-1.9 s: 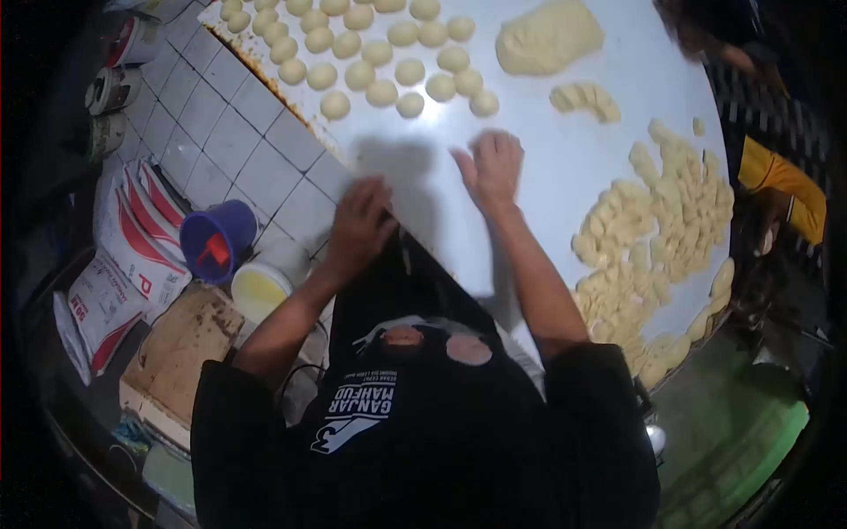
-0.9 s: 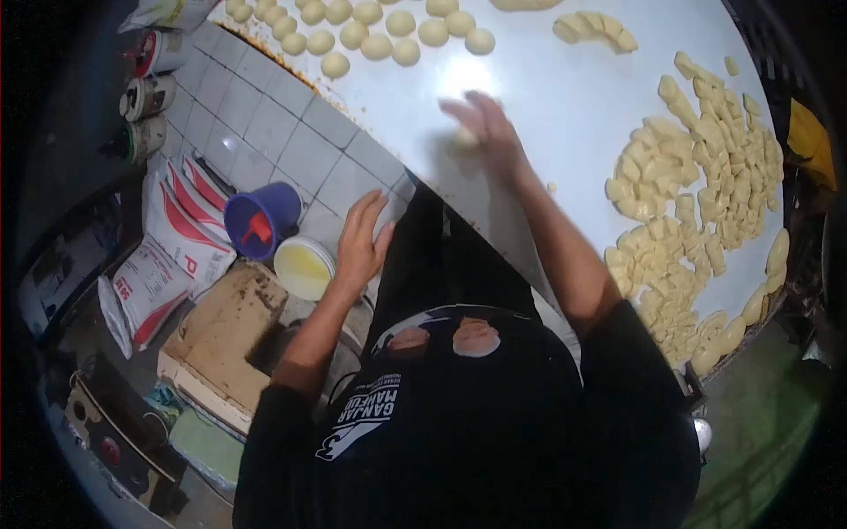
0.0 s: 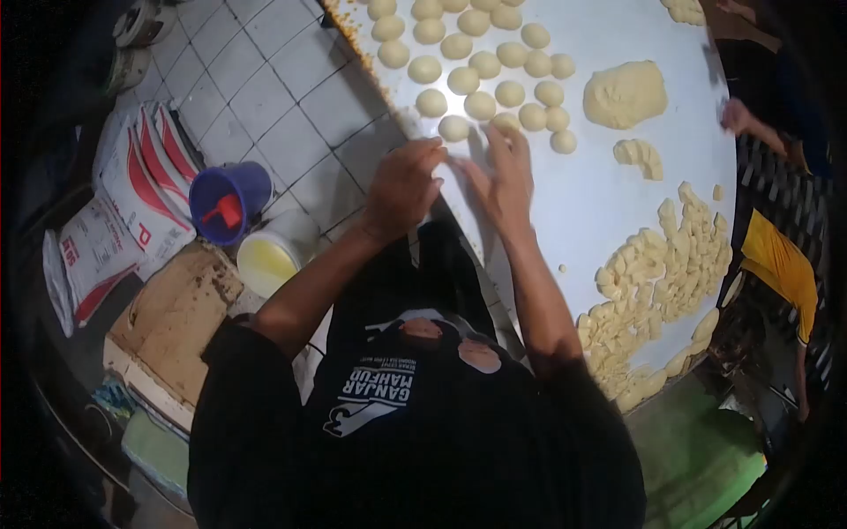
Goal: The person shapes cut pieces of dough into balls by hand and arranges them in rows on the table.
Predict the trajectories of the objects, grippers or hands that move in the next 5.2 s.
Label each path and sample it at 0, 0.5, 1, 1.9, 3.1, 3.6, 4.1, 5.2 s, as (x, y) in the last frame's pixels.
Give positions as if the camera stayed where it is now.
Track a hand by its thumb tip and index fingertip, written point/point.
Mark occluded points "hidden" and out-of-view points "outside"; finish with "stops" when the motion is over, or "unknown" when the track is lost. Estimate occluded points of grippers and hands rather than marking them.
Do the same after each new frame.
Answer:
dough ball: hidden hidden (573, 242) hidden hidden (454, 129) stops
dough ball: hidden hidden (610, 173) hidden hidden (517, 139) stops
left hand: (437, 183)/(442, 153) (580, 223)/(594, 200) (586, 252)/(599, 238) (530, 251)/(523, 244) (548, 203)/(550, 193) (518, 219)/(541, 207) (480, 224)/(501, 208) (618, 200)/(623, 191)
right hand: (465, 152)/(482, 131) (661, 183)/(664, 185) (634, 188)/(649, 187) (533, 279)/(538, 290) (559, 287)/(567, 289) (549, 185)/(573, 185) (522, 223)/(535, 225) (545, 311)/(562, 306)

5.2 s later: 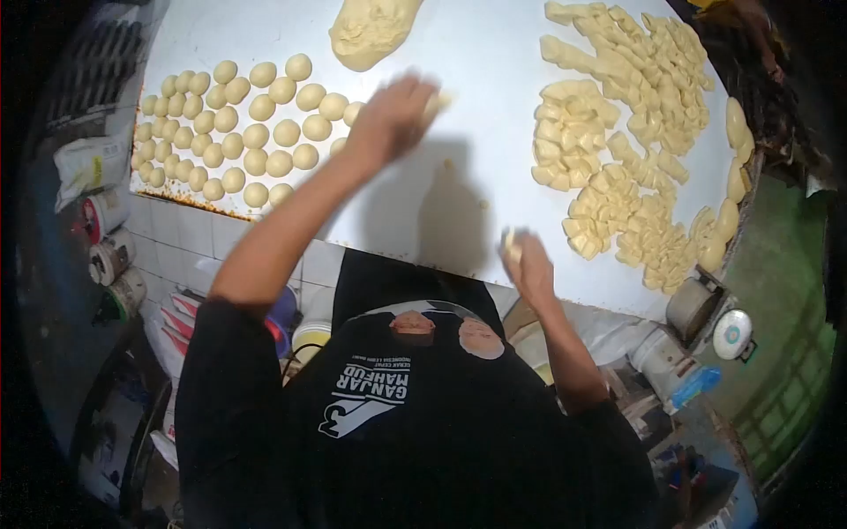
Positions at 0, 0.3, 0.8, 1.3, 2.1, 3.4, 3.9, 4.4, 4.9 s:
dough ball: (435, 104) hidden hidden hidden hidden (379, 142) stops
dough ball: (511, 247) hidden hidden hidden (525, 221) hidden hidden (291, 202) (307, 191)
left hand: (435, 111)/(432, 98) (452, 217)/(442, 206) (422, 222)/(415, 215) (461, 250)/(454, 245) (389, 210)/(390, 196) (377, 306)/(366, 291) (348, 312)/(334, 299) (326, 239)/(308, 215) (521, 250)/(520, 228)
right hand: (499, 256)/(513, 240) (474, 240)/(492, 234) (508, 241)/(523, 238) (498, 234)/(516, 231) (527, 218)/(529, 211) (374, 209)/(387, 201) (419, 228)/(419, 216) (346, 236)/(354, 209) (558, 191)/(564, 180)

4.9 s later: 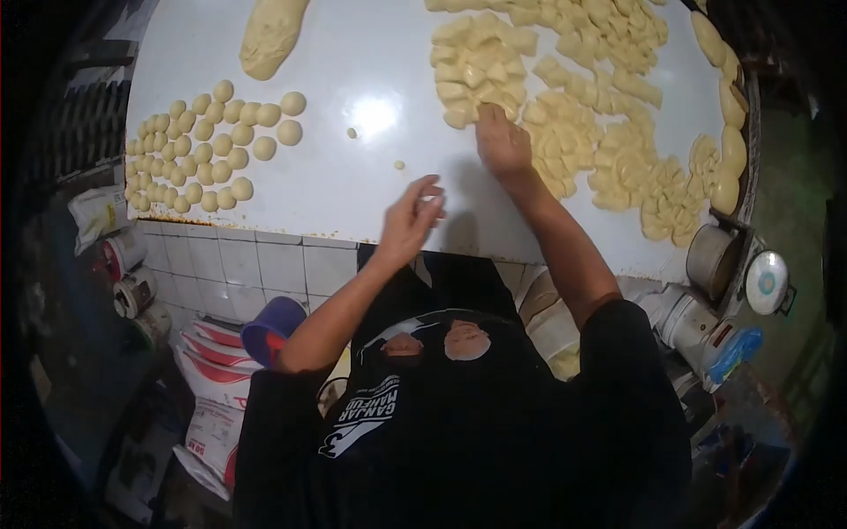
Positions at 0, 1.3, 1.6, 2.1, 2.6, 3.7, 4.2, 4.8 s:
left hand: (437, 201)/(437, 179) (351, 231)/(344, 223) (364, 208)/(363, 198) (337, 211)/(336, 197) (360, 171)/(353, 161) (361, 206)/(354, 201) (331, 173)/(321, 166) (250, 183)/(236, 169)
right hand: (479, 133)/(484, 120) (415, 219)/(432, 214) (430, 157)/(446, 154) (467, 203)/(479, 194) (421, 130)/(436, 138) (386, 199)/(395, 192) (388, 150)/(405, 147) (311, 181)/(319, 158)

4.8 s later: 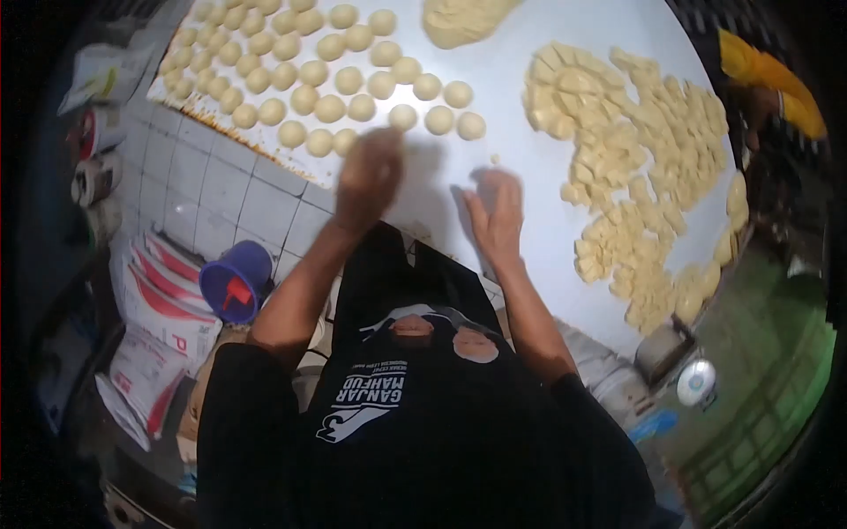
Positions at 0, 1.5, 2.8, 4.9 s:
left hand: (397, 157)/(397, 134) (488, 219)/(488, 213) (477, 211)/(479, 203) (430, 292)/(429, 290)
right hand: (463, 193)/(484, 177) (491, 212)/(508, 215) (513, 222)/(523, 216) (525, 230)/(527, 205)

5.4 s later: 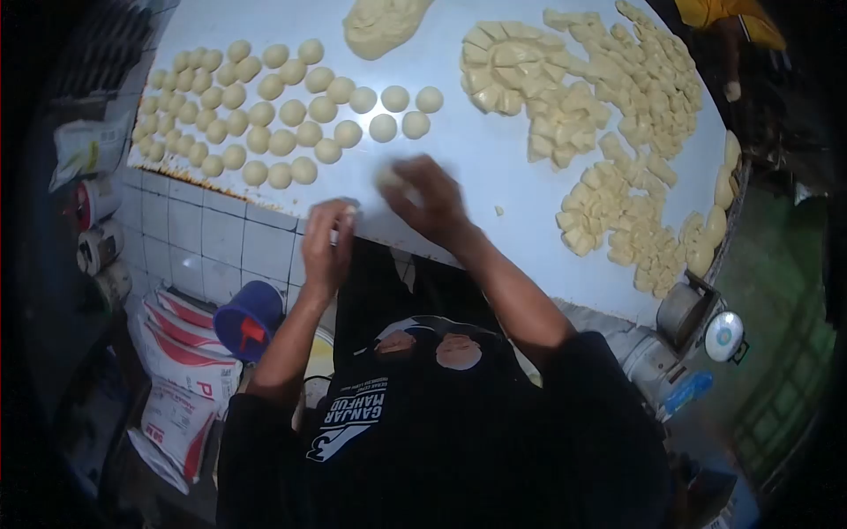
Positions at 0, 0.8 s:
dough ball: (390, 179) (395, 157)
left hand: (355, 218)/(354, 210) (461, 238)/(459, 239)
right hand: (397, 196)/(400, 167) (534, 212)/(546, 203)

